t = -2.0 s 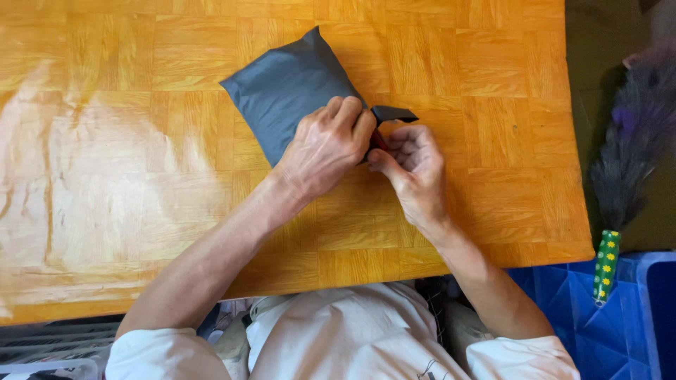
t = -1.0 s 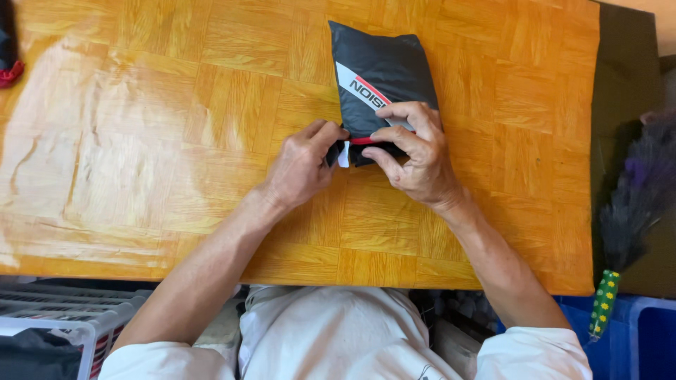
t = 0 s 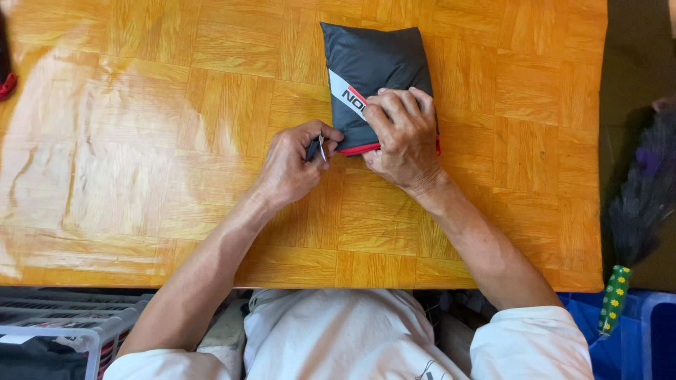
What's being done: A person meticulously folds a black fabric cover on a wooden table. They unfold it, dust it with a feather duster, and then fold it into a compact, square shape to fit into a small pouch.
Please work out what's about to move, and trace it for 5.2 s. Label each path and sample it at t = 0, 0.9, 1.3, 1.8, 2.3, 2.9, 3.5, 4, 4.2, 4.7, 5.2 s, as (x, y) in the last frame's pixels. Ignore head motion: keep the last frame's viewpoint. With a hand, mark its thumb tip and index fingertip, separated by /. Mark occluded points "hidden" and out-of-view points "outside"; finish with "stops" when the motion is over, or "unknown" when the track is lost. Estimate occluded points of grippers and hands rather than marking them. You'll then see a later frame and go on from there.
black VISION pouch with red zipper: (380, 92) (353, 105) (361, 118) (362, 120) (356, 111) (356, 111) (356, 111) (354, 102) (333, 95) (346, 91) (322, 105)
left hand: (329, 147)/(340, 142) (337, 119)/(298, 116) (344, 115)/(335, 124) (360, 132)/(355, 87) (352, 170)/(337, 154) (341, 162)/(358, 150) (351, 162)/(359, 169) (339, 150)/(333, 154) (350, 151)/(355, 128) (350, 143)/(351, 125) (355, 158)/(370, 148)
right hand: (373, 135)/(365, 117) (397, 101)/(416, 71) (374, 110)/(377, 100) (370, 110)/(411, 60) (343, 169)/(340, 124) (352, 170)/(356, 115) (357, 146)/(349, 123) (369, 166)/(383, 98) (366, 147)/(374, 100) (361, 138)/(381, 111) (368, 130)/(382, 139)

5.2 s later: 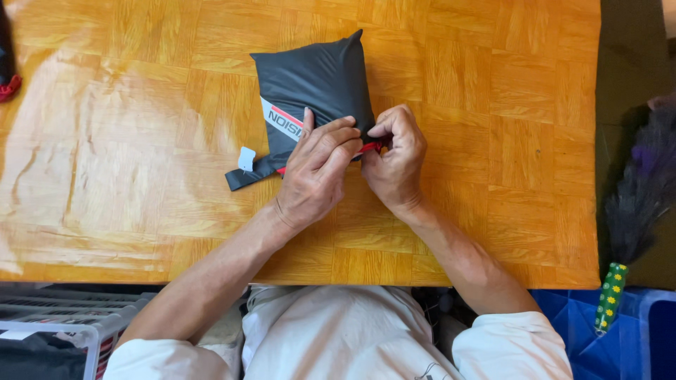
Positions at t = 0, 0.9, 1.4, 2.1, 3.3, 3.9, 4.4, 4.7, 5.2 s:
black VISION pouch with red zipper: (316, 104) (314, 109) (354, 99) (360, 110) (372, 90) (368, 88) (364, 82) (368, 79) (375, 85)
left hand: (348, 155)/(363, 146) (337, 136)/(304, 144) (343, 88)/(302, 49) (342, 111)/(345, 104) (373, 136)/(378, 126) (377, 142)/(378, 137) (322, 124)/(337, 86) (320, 119)/(326, 112) (316, 135)/(332, 123)
right hand: (362, 130)/(375, 138) (341, 129)/(341, 91) (386, 103)/(366, 97) (382, 120)/(382, 100) (361, 151)/(371, 102) (382, 121)/(390, 113) (380, 133)/(393, 86) (414, 118)/(403, 108) (394, 122)/(413, 96)

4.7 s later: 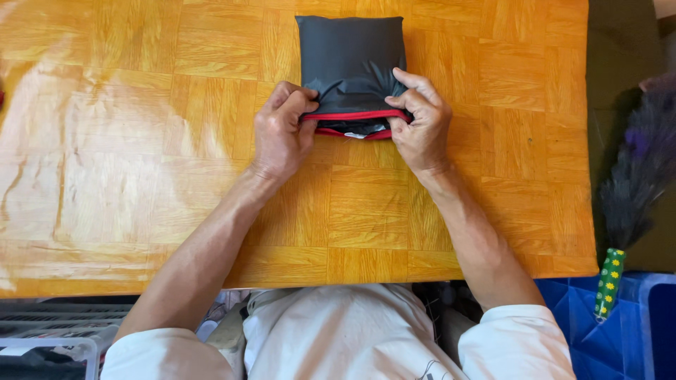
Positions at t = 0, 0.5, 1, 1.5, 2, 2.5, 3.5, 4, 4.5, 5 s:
black VISION pouch with red zipper: (353, 76) (359, 81) (372, 95) (362, 112) (360, 116) (356, 114) (357, 131) (352, 120) (362, 119) (375, 120)
left hand: (306, 119)/(312, 112) (303, 135)/(318, 122) (329, 102)/(309, 87) (343, 119)/(330, 92) (363, 142)/(352, 74) (366, 133)/(348, 73) (339, 89)/(335, 91) (331, 75)/(320, 85) (310, 93)/(353, 108) (337, 96)/(348, 91)
right hand: (402, 113)/(390, 103) (380, 118)/(398, 91) (381, 86)/(444, 48) (405, 68)/(414, 56) (356, 112)/(381, 69) (355, 108)/(373, 63) (391, 76)/(378, 93) (379, 107)/(375, 105) (355, 133)/(369, 83) (420, 72)/(420, 99)

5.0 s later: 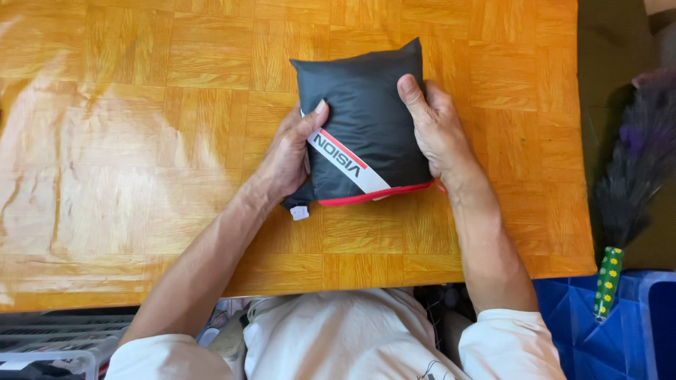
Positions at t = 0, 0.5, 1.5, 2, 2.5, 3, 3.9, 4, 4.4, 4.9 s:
black VISION pouch with red zipper: (363, 127) (362, 115) (367, 105) (365, 101) (356, 99) (351, 90) (390, 99) (390, 97) (371, 93) (368, 96)
left hand: (324, 105)/(337, 98) (343, 132)/(346, 92) (316, 150)/(314, 136) (301, 153)/(307, 156) (358, 138)/(364, 132) (343, 123)/(347, 120) (334, 145)/(330, 144) (332, 145)/(331, 144) (328, 153)/(321, 145) (324, 154)/(331, 135)
right hand: (406, 78)/(408, 104) (351, 112)/(362, 72) (335, 149)/(331, 103) (347, 127)/(346, 108) (370, 130)/(365, 100) (355, 130)/(401, 76) (351, 129)/(353, 95) (354, 128)/(358, 90) (333, 164)/(346, 95) (354, 131)/(365, 77)

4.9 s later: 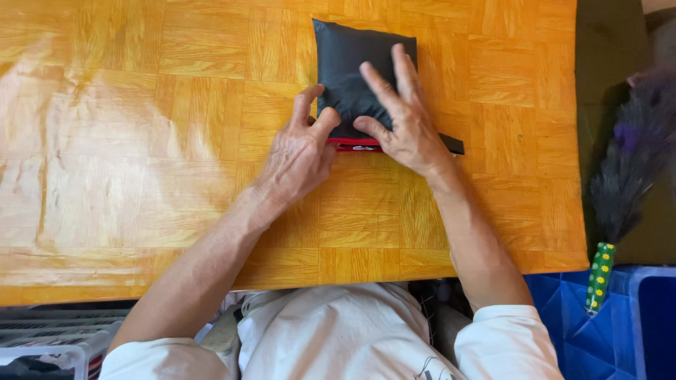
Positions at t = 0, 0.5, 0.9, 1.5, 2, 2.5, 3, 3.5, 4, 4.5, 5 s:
black VISION pouch with red zipper: (368, 87) (366, 113) (326, 189) (346, 126) (332, 112) (319, 114) (316, 116) (314, 118) (311, 119) (311, 123) (315, 123)
left hand: (322, 146)/(330, 127) (354, 164)/(332, 145) (357, 184)/(322, 133) (372, 150)/(307, 101) (356, 141)/(363, 90) (358, 139)/(352, 119) (376, 104)/(363, 81) (378, 107)/(375, 86) (382, 76)/(369, 87) (372, 77)/(369, 86) (370, 76)/(370, 84)
right hand: (354, 123)/(365, 67) (393, 115)/(402, 74) (363, 125)/(374, 91) (382, 129)/(394, 115) (406, 100)/(405, 95) (355, 111)/(352, 90) (365, 117)/(394, 69) (391, 91)/(380, 72) (392, 84)/(381, 77) (393, 81)/(387, 82) (392, 89)/(392, 87)

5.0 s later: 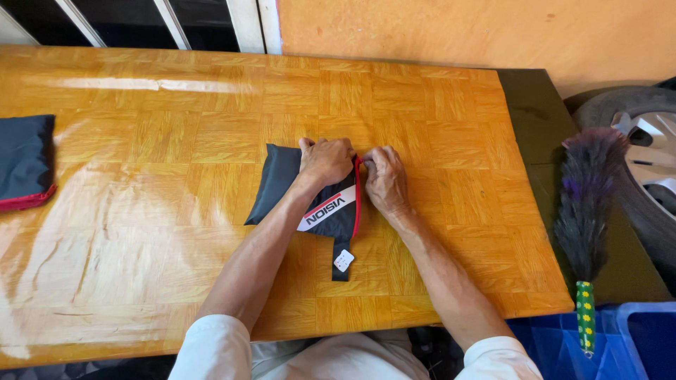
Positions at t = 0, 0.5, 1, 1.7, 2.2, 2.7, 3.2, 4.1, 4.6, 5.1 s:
left hand: (348, 154)/(350, 160) (350, 155)/(345, 160) (352, 154)/(345, 158) (348, 145)/(341, 152) (350, 148)/(343, 152) (350, 150)/(344, 154) (355, 147)/(345, 155) (354, 154)/(344, 155) (355, 150)/(342, 156) (348, 207)/(347, 181)
right hand: (367, 163)/(366, 161) (365, 171)/(365, 171) (363, 176)/(363, 168) (347, 182)/(350, 184) (345, 183)/(348, 183) (348, 185)/(351, 188) (364, 166)/(367, 160) (366, 185)/(364, 182) (356, 190)/(358, 200) (358, 194)/(354, 192)

